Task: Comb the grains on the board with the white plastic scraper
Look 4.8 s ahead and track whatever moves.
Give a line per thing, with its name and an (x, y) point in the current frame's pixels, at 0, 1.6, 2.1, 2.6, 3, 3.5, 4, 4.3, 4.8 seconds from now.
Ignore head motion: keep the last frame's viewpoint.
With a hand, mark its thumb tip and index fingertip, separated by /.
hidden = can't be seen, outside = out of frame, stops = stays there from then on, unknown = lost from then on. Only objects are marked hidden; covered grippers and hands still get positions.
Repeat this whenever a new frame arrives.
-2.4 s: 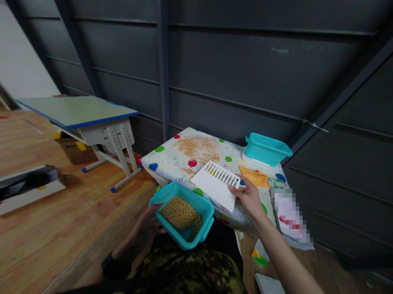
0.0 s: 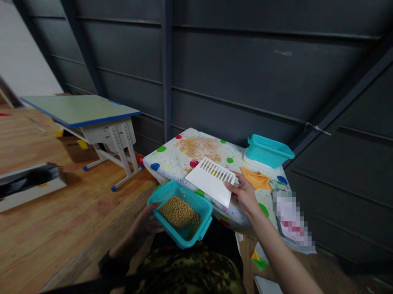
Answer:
white slotted plastic scraper: (211, 180) (215, 173) (211, 172) (211, 173) (210, 178) (207, 178) (207, 170) (205, 172) (200, 175)
teal plastic tub of soybeans: (180, 213) hidden hidden (176, 212) (176, 212) (177, 211) (174, 210) stops
right hand: (224, 182)/(228, 173) (224, 175)/(230, 168) (221, 174)/(227, 166) (220, 176)/(227, 168) (220, 179)/(225, 170) (220, 179)/(225, 169) (217, 173)/(223, 164) (215, 174)/(220, 165) (212, 177)/(216, 166)

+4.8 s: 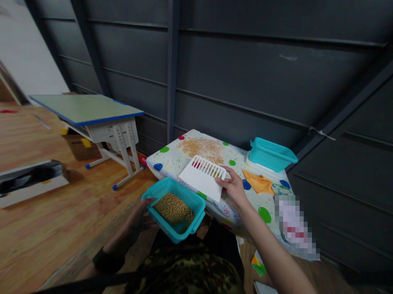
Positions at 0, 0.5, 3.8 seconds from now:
white slotted plastic scraper: (203, 176) (212, 168) (226, 142)
teal plastic tub of soybeans: (174, 209) (174, 209) (189, 227)
left hand: (154, 199)/(155, 201) (154, 200)/(156, 201) (173, 212)/(175, 212)
right hand: (215, 179)/(219, 168) (222, 169)/(227, 161) (232, 148)/(234, 148)

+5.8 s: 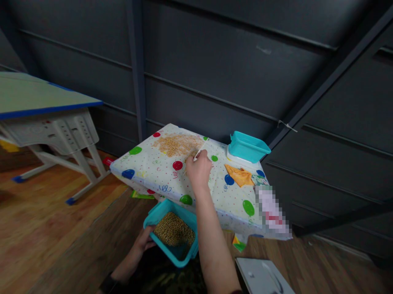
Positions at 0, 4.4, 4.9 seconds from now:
white slotted plastic scraper: (200, 150) (219, 166) (215, 176)
left hand: (155, 224)/(155, 225) (144, 237)/(142, 231) (150, 232)/(148, 229)
right hand: (193, 158)/(194, 155) (231, 167)/(233, 158) (228, 177)/(232, 170)

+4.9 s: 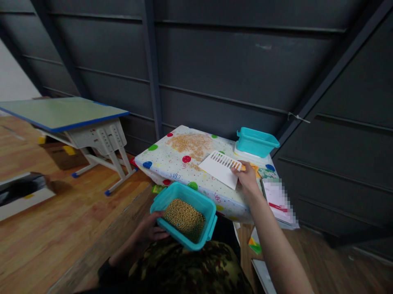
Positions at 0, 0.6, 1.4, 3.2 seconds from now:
white slotted plastic scraper: (220, 168) (212, 171) (223, 166) (201, 161)
teal plastic tub of soybeans: (184, 215) (180, 208) (178, 206) (172, 202)
left hand: (164, 212)/(163, 211) (161, 203)/(160, 201) (158, 200)/(158, 200) (153, 196)/(153, 197)
right hand: (232, 168)/(237, 163) (222, 171)/(228, 165) (233, 166)/(240, 161) (211, 161)/(215, 155)

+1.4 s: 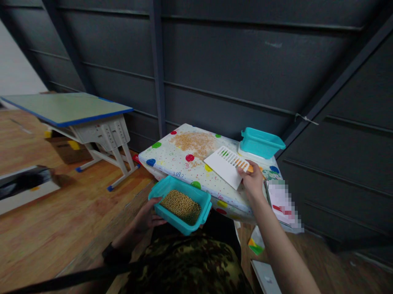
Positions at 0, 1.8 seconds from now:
white slotted plastic scraper: (227, 166) (205, 160)
teal plastic tub of soybeans: (181, 205) (174, 200)
right hand: (237, 167)/(244, 162) (215, 160)/(219, 155)

